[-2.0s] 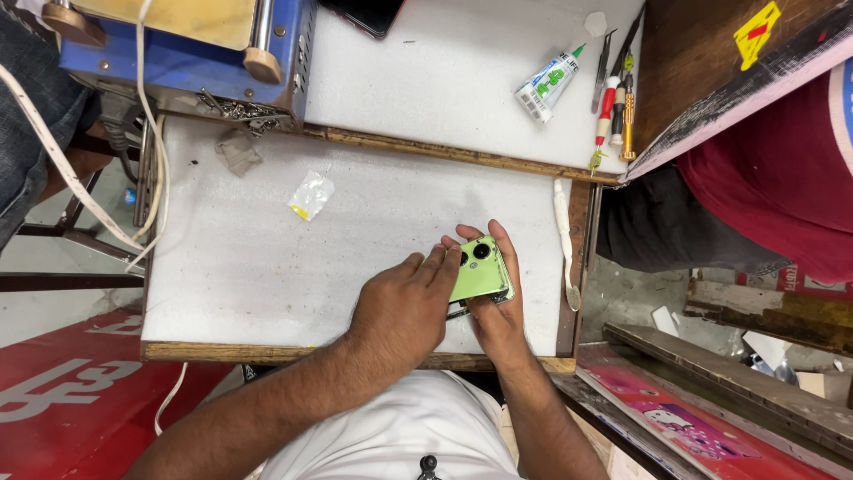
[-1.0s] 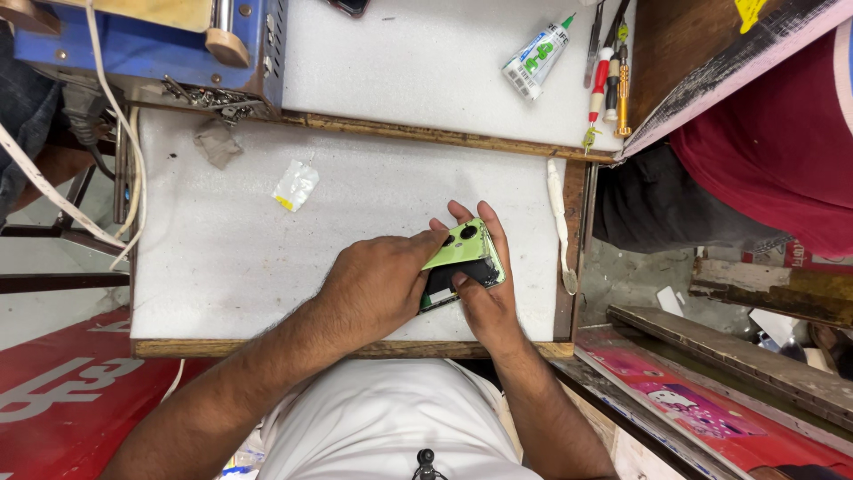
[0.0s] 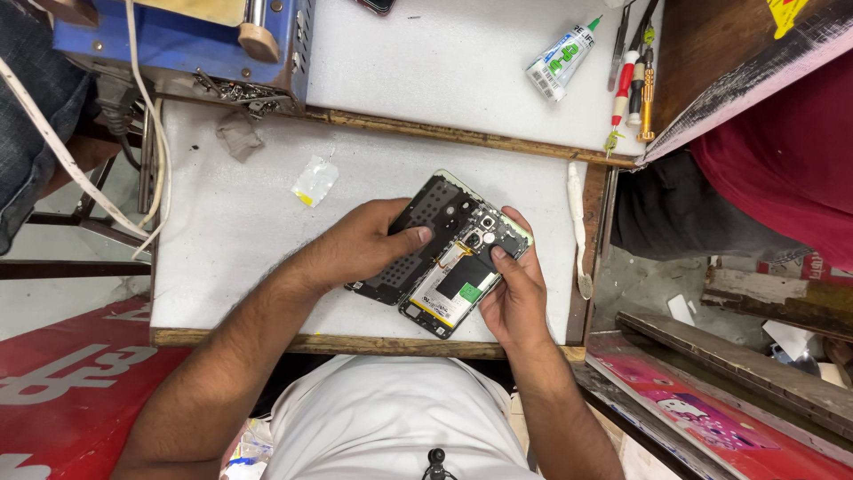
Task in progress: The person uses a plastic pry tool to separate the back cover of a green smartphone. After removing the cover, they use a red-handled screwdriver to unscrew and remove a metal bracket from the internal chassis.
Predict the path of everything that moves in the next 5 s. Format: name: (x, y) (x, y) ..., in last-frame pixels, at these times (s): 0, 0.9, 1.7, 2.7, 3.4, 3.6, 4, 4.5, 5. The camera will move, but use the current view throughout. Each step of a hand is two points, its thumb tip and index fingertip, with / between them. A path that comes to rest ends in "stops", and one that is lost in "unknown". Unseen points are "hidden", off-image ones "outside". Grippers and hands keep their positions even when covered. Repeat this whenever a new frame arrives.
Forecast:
green phone back cover: (416, 232) (435, 238) (436, 226) (433, 205) (416, 206) (417, 208) (427, 214) (424, 202) (424, 192)
smartphone body: (465, 272) (467, 267) (451, 262) (439, 260) (435, 257) (438, 259) stops
left hand: (427, 234)/(440, 227) (408, 275)/(419, 223) (402, 256)/(414, 232) (394, 238)/(403, 215) (382, 228)/(383, 211) (384, 246)/(377, 219) (383, 241)/(379, 231) (376, 221)/(370, 215) (375, 205)/(368, 195)
right hand: (496, 250)/(503, 208) (508, 245)/(509, 202) (474, 258)/(473, 235) (443, 241)/(443, 237) (444, 255)/(439, 244) (444, 264)/(438, 243) (439, 278)/(434, 249) stops

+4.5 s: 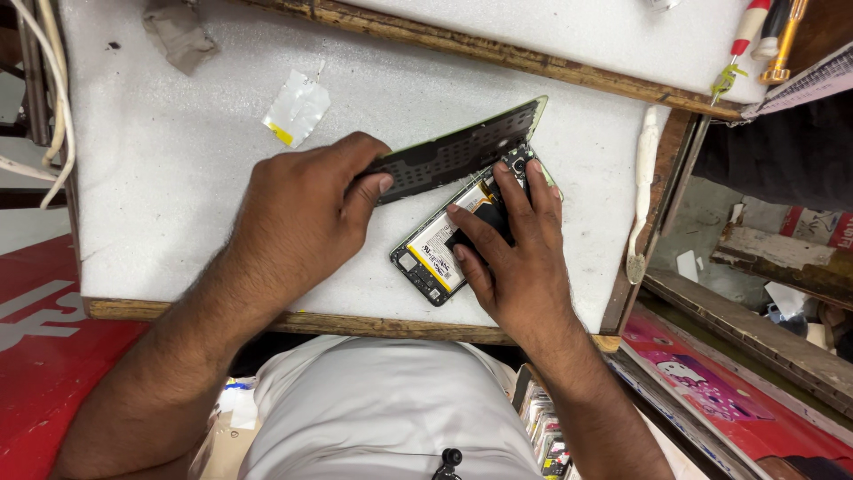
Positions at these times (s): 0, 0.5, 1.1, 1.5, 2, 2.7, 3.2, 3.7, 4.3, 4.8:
green phone back cover: (453, 156) (456, 144) (253, 169) (255, 163) (255, 163) (250, 190) (243, 174) (200, 187) stops
smartphone body: (467, 229) (468, 229) (473, 225) (473, 225) (435, 216) (427, 215) stops
red-handled screwdriver: (748, 29) (748, 29) (748, 29) (748, 29) (748, 29) (748, 29) (748, 29) (748, 29) (762, 57) (317, 217)
left hand: (389, 179)/(381, 169) (389, 160)/(381, 145) (198, 207)/(206, 175) (292, 237)/(235, 169) (391, 267)/(418, 194) (179, 185)/(168, 144) (224, 178)/(205, 149) (309, 223)/(299, 204) (301, 241)/(298, 218) (346, 237)/(288, 176)
right hand: (455, 249)/(455, 215) (453, 251)/(453, 215) (500, 236)/(500, 204) (514, 257)/(554, 186) (519, 237)/(546, 202) (566, 229)/(562, 227) (582, 372)/(561, 357) (752, 215)/(774, 189) (716, 164)/(750, 167) (502, 254)/(511, 244)

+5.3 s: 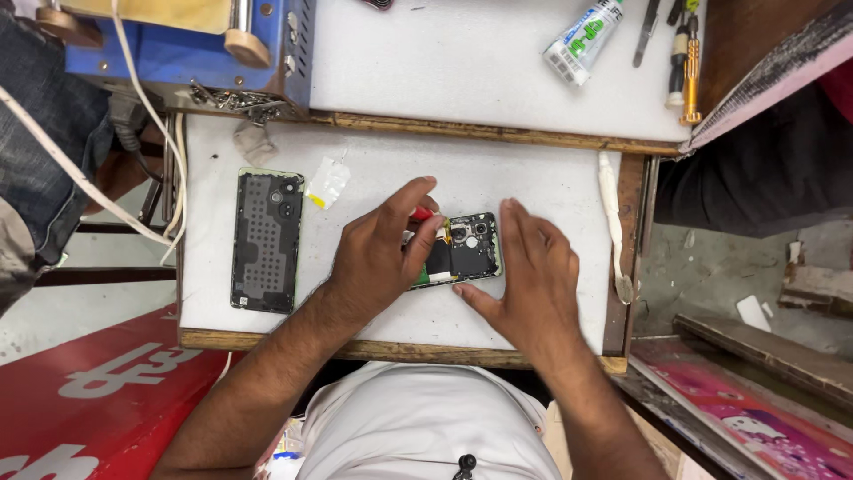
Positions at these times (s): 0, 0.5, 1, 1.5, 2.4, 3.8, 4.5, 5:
smartphone body: (443, 253) (434, 249) (424, 253) stops
red-handled screwdriver: (421, 213) (423, 212) hidden hidden hidden (416, 200) (384, 210) (414, 208)
left hand: (440, 221)/(427, 181) (441, 220)/(426, 179) (457, 226)/(471, 184) (463, 228)/(484, 200) (480, 214)/(464, 195) (440, 206)/(424, 165) (404, 218)/(378, 173) (435, 217)/(422, 171)
right hand: (459, 295)/(506, 205) (453, 293)/(493, 212) (453, 293)/(492, 210) (456, 293)/(490, 212) (480, 253)/(489, 214) (492, 244)/(491, 216) (451, 216)/(473, 207) (458, 214)/(474, 211)

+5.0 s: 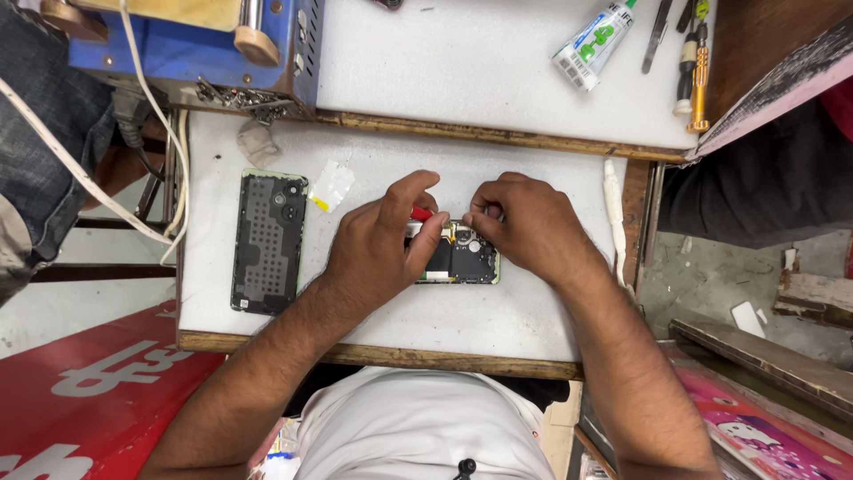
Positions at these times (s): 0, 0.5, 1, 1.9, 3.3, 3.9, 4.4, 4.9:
red-handled screwdriver: (421, 213) (424, 216) (426, 214) (425, 217) (435, 238) (461, 242) (459, 236) hidden
left hand: (441, 223)/(430, 178) (442, 223)/(431, 180) (447, 225)/(434, 185) (444, 222)/(430, 185) (454, 247)/(439, 209) (463, 266)/(480, 241) (458, 259)/(479, 242) (461, 258)/(478, 232)
right hand: (464, 220)/(480, 218) (466, 220)/(479, 215) (473, 222)/(473, 213) (562, 189)/(561, 197) (494, 260)/(497, 229) (468, 286)/(465, 269) (471, 282)/(466, 265) (473, 278)/(472, 258)

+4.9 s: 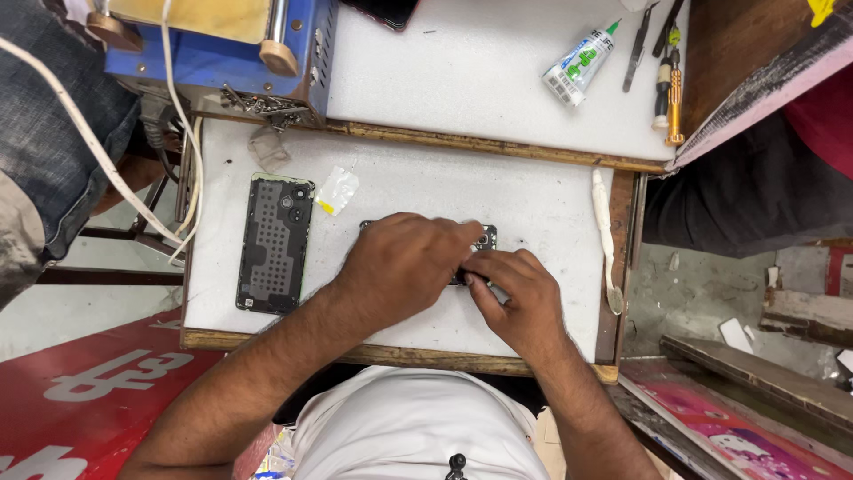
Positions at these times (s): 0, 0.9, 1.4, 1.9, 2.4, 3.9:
left hand: (463, 259)/(479, 233) (458, 299)/(480, 276) (453, 299)/(475, 286) (460, 286)/(481, 262) (464, 282)/(482, 253) (458, 275)/(452, 244)
right hand: (472, 283)/(471, 264) (490, 277)/(475, 260) (491, 277)/(479, 261) (486, 280)/(477, 260) (476, 291)/(477, 270) (498, 282)/(482, 262)

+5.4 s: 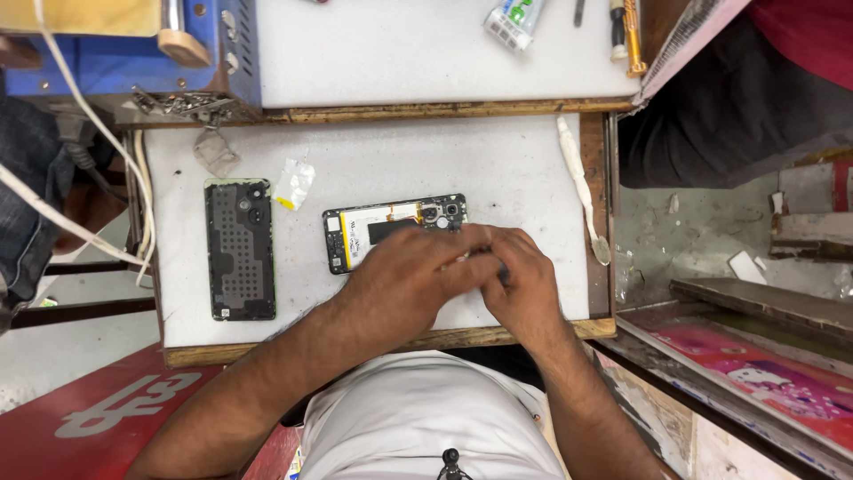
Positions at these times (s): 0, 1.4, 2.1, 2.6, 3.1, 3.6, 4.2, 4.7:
red-handled screwdriver: hidden (438, 247) hidden hidden hidden hidden (429, 227) (427, 230)
left hand: (452, 270)/(482, 252) (458, 253)/(441, 224) (440, 242)/(472, 221) (441, 234)/(474, 218) (446, 239)/(472, 213) (452, 239)/(465, 210) (447, 236)/(437, 202) (451, 242)/(434, 197)
right hand: (486, 259)/(470, 224) (468, 268)/(467, 241) (485, 252)/(481, 221) (487, 252)/(481, 215) (480, 256)/(478, 225) (477, 261)/(472, 230) (464, 255)/(464, 228) (459, 261)/(464, 234)

